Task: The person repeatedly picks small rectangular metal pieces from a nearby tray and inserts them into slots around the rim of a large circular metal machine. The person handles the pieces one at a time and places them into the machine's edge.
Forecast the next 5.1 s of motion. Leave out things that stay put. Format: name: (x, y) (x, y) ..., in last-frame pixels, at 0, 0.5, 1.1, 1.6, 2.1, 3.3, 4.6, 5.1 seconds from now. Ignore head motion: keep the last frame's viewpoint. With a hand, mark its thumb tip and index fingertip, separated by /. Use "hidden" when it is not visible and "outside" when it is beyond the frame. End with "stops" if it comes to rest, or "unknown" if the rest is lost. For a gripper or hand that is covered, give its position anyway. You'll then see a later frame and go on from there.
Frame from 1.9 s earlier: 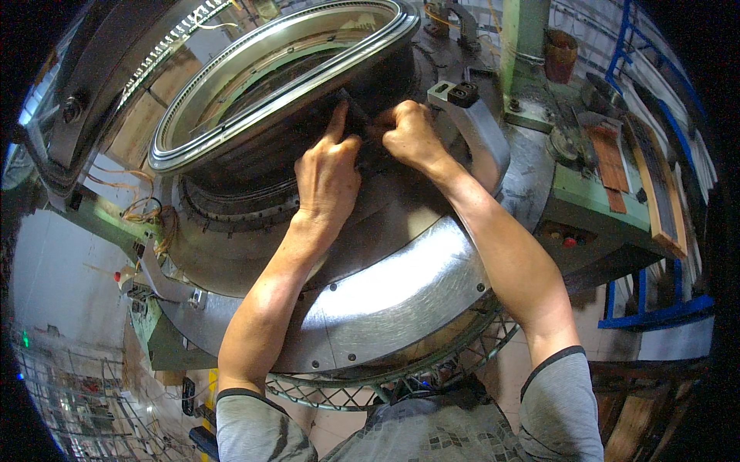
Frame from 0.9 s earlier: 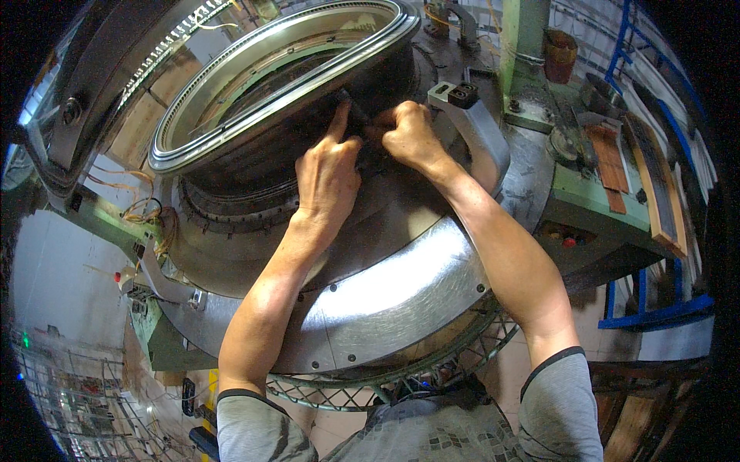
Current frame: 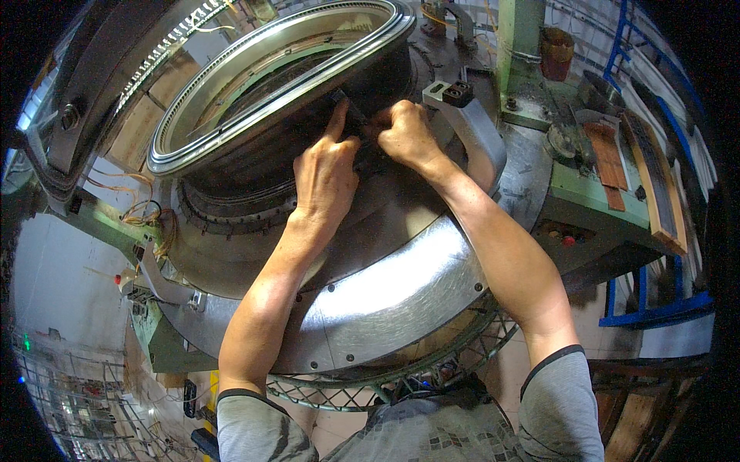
bunch of thin metal needles: (353, 107) (354, 107) (354, 107) (354, 120) (359, 131) hidden hidden hidden
left hand: (340, 156)/(352, 150) (340, 159)/(350, 149) (340, 160)/(350, 149) (319, 157)/(338, 104) (330, 154)/(329, 160) (308, 145)/(324, 118) (362, 118)/(354, 120) (364, 127)/(359, 124)
right hand: (377, 131)/(375, 123) (375, 129)/(375, 122) (375, 129)/(375, 123) (356, 136)/(368, 134) (381, 155)/(383, 150) (367, 129)/(378, 127) (384, 130)/(371, 130) (367, 151)/(362, 154)

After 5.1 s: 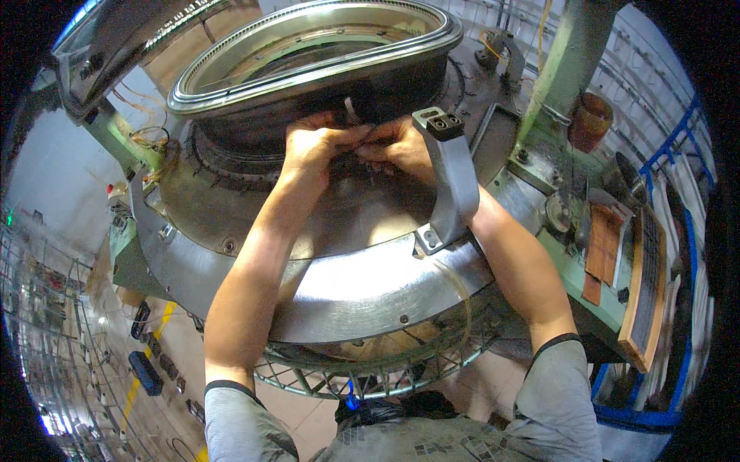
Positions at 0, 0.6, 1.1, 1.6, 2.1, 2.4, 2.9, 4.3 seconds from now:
bunch of thin metal needles: (351, 113) (365, 105) (365, 103) (365, 104) (365, 102) (364, 102) (364, 101) hidden
left hand: (362, 129)/(359, 124) (354, 160)/(359, 139) (354, 155)/(366, 134) (357, 160)/(363, 140) (357, 163)/(369, 138) (358, 163)/(370, 135) (355, 166)/(364, 144) (355, 160)/(352, 166)
right hand: (358, 152)/(354, 153) (374, 132)/(371, 131) (376, 131)/(376, 128) (372, 131)/(373, 131) (371, 129)/(374, 131) (372, 129)/(374, 131) (371, 127)/(376, 129) (385, 168)/(389, 175)

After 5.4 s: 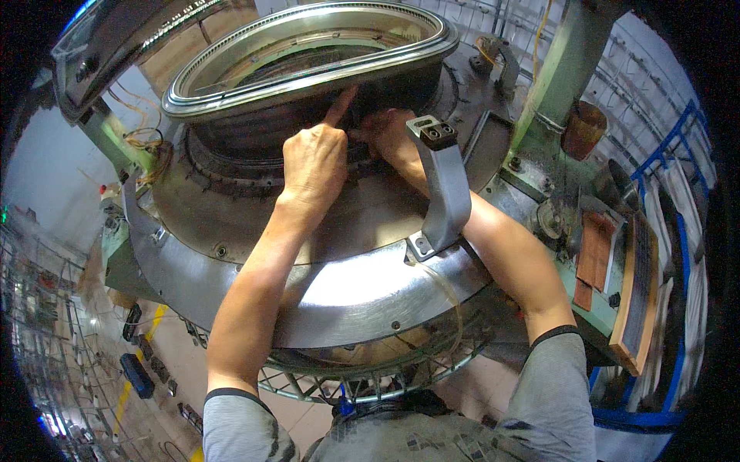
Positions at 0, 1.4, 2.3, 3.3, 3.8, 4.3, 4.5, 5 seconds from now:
left hand: (327, 149)/(348, 88) (324, 137)/(332, 136) (319, 150)/(320, 149) (330, 150)/(341, 134) (289, 161)/(316, 141) (200, 181)/(215, 152) (212, 234)/(213, 195) (424, 333)/(451, 298)
right hand: (352, 132)/(360, 138) (357, 101)/(347, 101) (347, 108)/(357, 119) (396, 95)/(391, 93) (431, 137)/(429, 135) (661, 256)/(661, 248) (657, 260)/(657, 254) (639, 251)/(639, 244)

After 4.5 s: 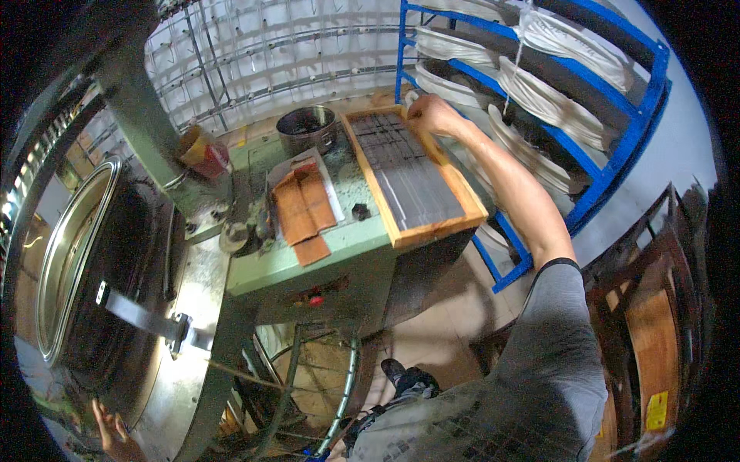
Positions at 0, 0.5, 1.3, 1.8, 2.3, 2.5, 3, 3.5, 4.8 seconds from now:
left hand: (114, 420)/(94, 398) (218, 391)/(201, 360) (279, 381)/(266, 355) (290, 376)/(281, 357) (298, 374)/(290, 359) (300, 373)/(293, 360) (307, 374)/(296, 357) (360, 320)/(322, 303) outside
right hand: (413, 122)/(410, 117) (398, 134)/(394, 129) (399, 132)/(399, 128) (398, 132)/(397, 127) (394, 130)/(397, 125) (393, 129)/(394, 125) (392, 124)/(395, 124) (418, 193)/(403, 180) outside

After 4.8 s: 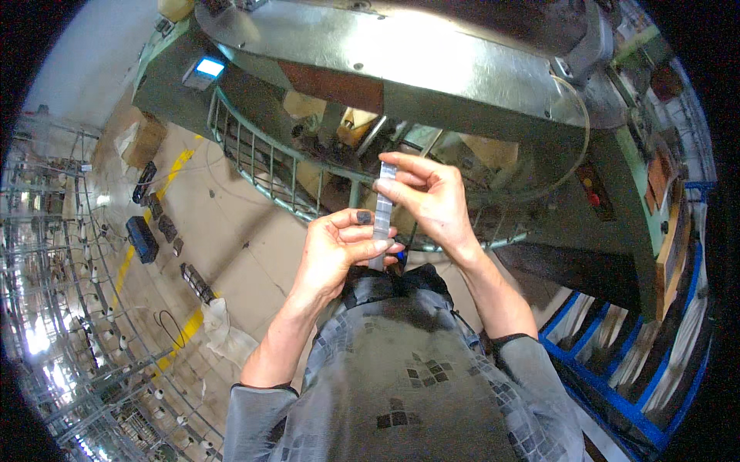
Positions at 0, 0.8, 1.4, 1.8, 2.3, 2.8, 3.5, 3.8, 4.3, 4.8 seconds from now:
stack of thin metal needles: (384, 208) (301, 128) (270, 153) (279, 176) (291, 193) (287, 199) (291, 204) (286, 189) (282, 193) (273, 176)
left hand: (386, 241)/(380, 218) (286, 147)/(299, 135) (268, 177)/(278, 159) (274, 202)/(286, 179) (279, 225)/(295, 187) (271, 226)/(294, 199) (266, 224)/(291, 201) unknown
right hand: (382, 188)/(384, 162) (308, 112)/(315, 102) (267, 125)/(271, 125) (283, 144)/(288, 138) (293, 172)/(305, 157) (293, 170)/(301, 171) (294, 163)/(299, 176) (307, 153)/(306, 163) (281, 166)/(289, 172) (288, 144)/(290, 152)

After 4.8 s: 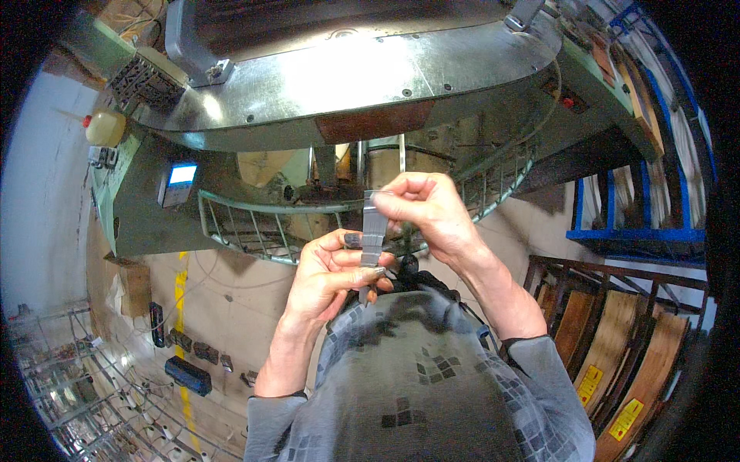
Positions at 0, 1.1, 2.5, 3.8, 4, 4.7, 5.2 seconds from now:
stack of thin metal needles: (373, 234) (314, 184) (402, 234) (399, 239) (396, 241) (283, 47) outside
left hand: (369, 269)/(369, 239) (319, 208)/(316, 186) (410, 266)/(404, 238) (404, 264)/(397, 238) (400, 261)/(393, 233) (304, 63)/(287, 41) outside
right hand: (378, 196)/(377, 204) (307, 162)/(305, 160) (402, 207)/(396, 197) (402, 216)/(394, 202) (404, 224)/(394, 213) (326, 90)/(318, 67) (322, 18)/(321, 9)

